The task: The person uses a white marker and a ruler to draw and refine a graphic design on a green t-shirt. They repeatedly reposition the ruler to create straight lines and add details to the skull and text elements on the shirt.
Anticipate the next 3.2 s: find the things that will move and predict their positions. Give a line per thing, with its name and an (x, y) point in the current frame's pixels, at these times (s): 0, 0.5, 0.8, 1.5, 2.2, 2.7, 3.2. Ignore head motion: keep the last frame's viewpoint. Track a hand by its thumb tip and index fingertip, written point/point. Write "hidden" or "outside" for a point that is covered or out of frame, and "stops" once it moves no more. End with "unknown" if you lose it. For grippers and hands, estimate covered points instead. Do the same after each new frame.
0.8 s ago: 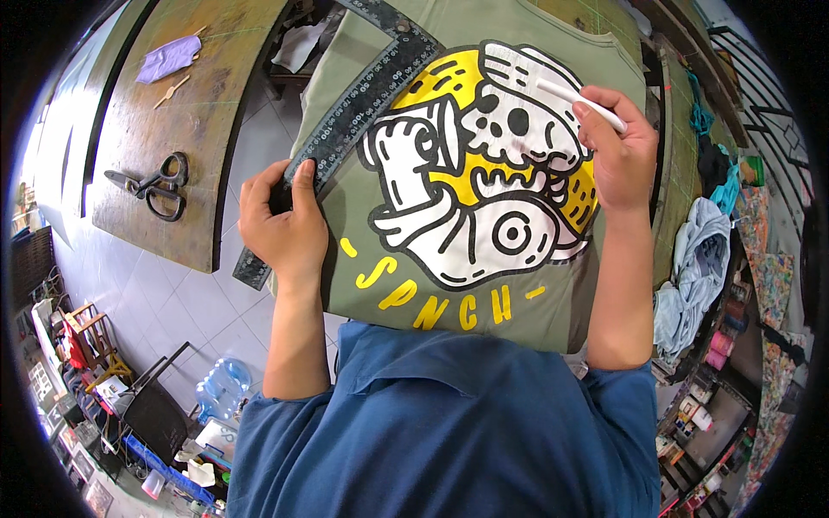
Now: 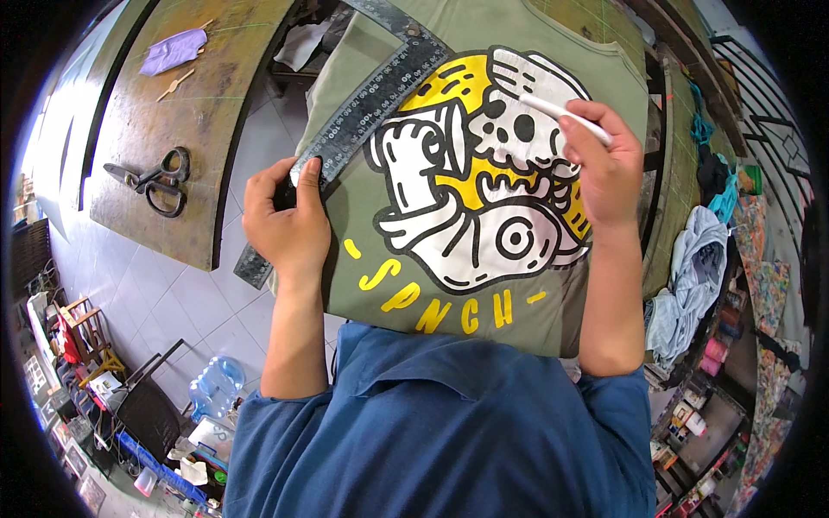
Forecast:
black L-shaped metal ruler: (363, 113) (365, 110) (361, 120) (381, 107) (205, 49) (211, 28) (206, 35)
white marker pen: (569, 117) (581, 149) (591, 190) (562, 277) (456, 248) (424, 270) (333, 132)
left hand: (313, 163)/(294, 164) (314, 162)/(297, 164) (316, 162)/(297, 164) (333, 130)/(317, 133) (182, 97)/(172, 96) (183, 63)/(180, 64) (189, 62)/(176, 57)
right hand: (565, 119)/(565, 107) (578, 150)/(576, 140) (588, 193)/(589, 181) (560, 282)/(564, 266) (461, 253)/(460, 241) (424, 266)/(424, 253) (332, 139)/(345, 120)

